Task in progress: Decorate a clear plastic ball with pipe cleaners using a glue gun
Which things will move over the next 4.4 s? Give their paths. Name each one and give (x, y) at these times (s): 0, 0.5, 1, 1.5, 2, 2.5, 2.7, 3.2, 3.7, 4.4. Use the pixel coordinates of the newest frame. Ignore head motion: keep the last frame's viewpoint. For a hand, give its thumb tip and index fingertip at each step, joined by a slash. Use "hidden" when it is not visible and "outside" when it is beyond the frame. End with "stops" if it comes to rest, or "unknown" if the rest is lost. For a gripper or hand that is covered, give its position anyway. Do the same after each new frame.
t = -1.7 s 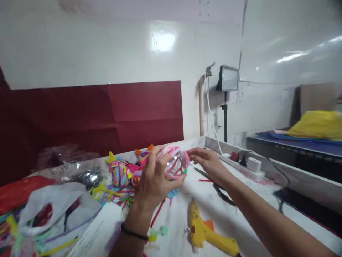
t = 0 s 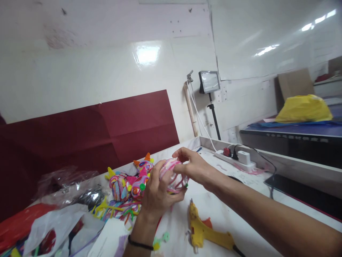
clear plastic ball decorated with pipe cleaners: (174, 176) (174, 176) (170, 175) (153, 171) (146, 172) (144, 172) (144, 171) (141, 168) (130, 168) (127, 168)
pale pink pipe cleaner: hidden hidden hidden hidden hidden hidden hidden hidden (148, 170) (147, 189)
left hand: (178, 183)/(175, 170) (177, 183)/(175, 171) (175, 182)/(168, 168) (161, 183)/(143, 165) (147, 185)/(130, 166) (134, 182)/(123, 166) (132, 177)/(127, 165) (123, 168)/(127, 164) (110, 165)/(122, 160) (108, 165)/(119, 161)
right hand: (174, 169)/(174, 159) (175, 169)/(174, 161) (174, 159)/(171, 156) (162, 153)/(161, 154) (156, 153)/(156, 152) (156, 159)/(153, 156) (160, 158)/(154, 155) (159, 159)/(147, 149) (146, 160)/(135, 151) (144, 161)/(131, 154)

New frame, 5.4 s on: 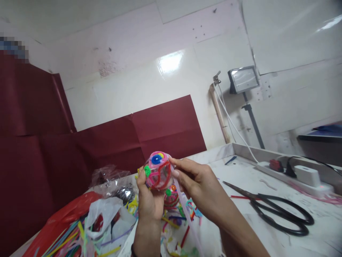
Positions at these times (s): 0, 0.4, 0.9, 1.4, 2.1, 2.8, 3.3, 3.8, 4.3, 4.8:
clear plastic ball decorated with pipe cleaners: (159, 171) (159, 171) (157, 171) (157, 170) (155, 170) (155, 169) (156, 170) (150, 172) stops
pale pink pipe cleaner: (180, 198) (181, 197) (175, 199) (168, 197) (163, 198) (163, 200) (163, 201) (151, 199) stops
left hand: (143, 166)/(150, 165) (142, 166)/(151, 164) (141, 166)/(151, 163) (141, 168)/(151, 162) (142, 171)/(152, 164) (142, 170)/(153, 164) (143, 169)/(153, 164) (139, 168)/(141, 173) stops
right hand: (174, 170)/(162, 161) (174, 172)/(161, 161) (170, 174)/(161, 159) (166, 175)/(160, 156) (165, 175)/(160, 157) (162, 175)/(158, 158) (162, 175)/(158, 158) (156, 179)/(155, 163) (156, 180)/(158, 164) (157, 179)/(158, 164)

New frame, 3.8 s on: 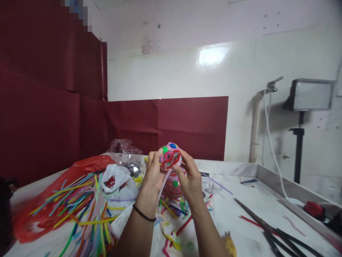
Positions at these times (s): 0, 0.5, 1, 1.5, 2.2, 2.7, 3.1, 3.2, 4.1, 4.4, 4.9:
clear plastic ball decorated with pipe cleaners: (170, 156) (170, 157) (171, 158) (172, 157) (175, 157) (177, 157) (178, 157) stops
pale pink pipe cleaner: (165, 181) (164, 180) (165, 180) (166, 180) (171, 182) (174, 181) (175, 182) (176, 182) (178, 182) stops
left hand: (162, 149)/(161, 154) (163, 150)/(160, 156) (164, 150)/(160, 156) (164, 149)/(160, 156) (167, 149)/(164, 156) (169, 150)/(167, 155) (170, 150)/(168, 157) stops
right hand: (174, 164)/(177, 151) (173, 166)/(178, 152) (174, 166)/(178, 153) (176, 166)/(179, 152) (180, 164)/(182, 151) (183, 164)/(184, 151) (185, 164)/(186, 150) stops

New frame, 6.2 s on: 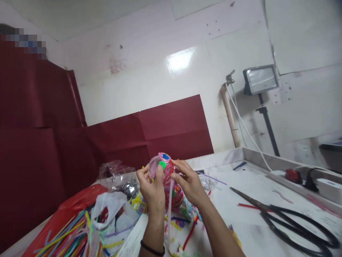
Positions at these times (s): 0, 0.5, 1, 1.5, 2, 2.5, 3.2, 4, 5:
clear plastic ball decorated with pipe cleaners: (162, 168) (161, 168) (164, 169) (177, 179) (181, 200) (181, 213) (193, 225) stops
pale pink pipe cleaner: (170, 197) (168, 196) (167, 200) (177, 211) (180, 226) hidden hidden hidden hidden
right hand: (171, 173)/(168, 160) (170, 173)/(169, 160) (171, 178)/(173, 163) (182, 190)/(185, 174) (187, 214)/(188, 196) (194, 240)/(188, 220) (192, 211)/(190, 210) (191, 210)/(191, 209) unknown

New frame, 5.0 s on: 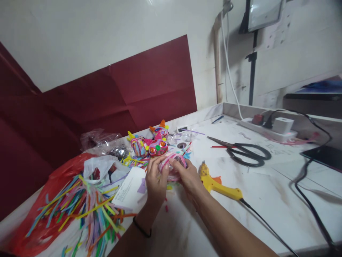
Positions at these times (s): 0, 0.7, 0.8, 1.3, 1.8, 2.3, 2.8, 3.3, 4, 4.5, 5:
left hand: (165, 165)/(165, 158) (163, 164)/(162, 151) (164, 164)/(163, 151) (163, 166)/(165, 151) (165, 171)/(168, 154) (173, 185)/(171, 156) (175, 170)/(167, 158) (169, 168)/(167, 156) (167, 169)/(166, 158) (169, 169)/(166, 157) (167, 169)/(163, 158)

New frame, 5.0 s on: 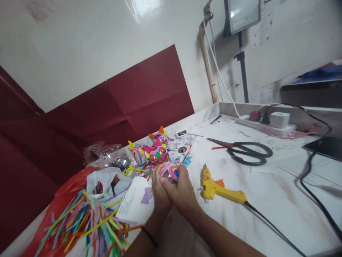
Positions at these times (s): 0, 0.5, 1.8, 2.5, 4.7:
clear plastic ball decorated with pipe cleaners: (169, 174) (164, 172) hidden (154, 172) hidden
pale pink pipe cleaner: hidden hidden (165, 164) (167, 166) (162, 170)
right hand: (165, 178)/(173, 172) (165, 174)/(169, 165) (170, 172)/(167, 166) (173, 169)/(167, 166) (167, 187)/(159, 176)

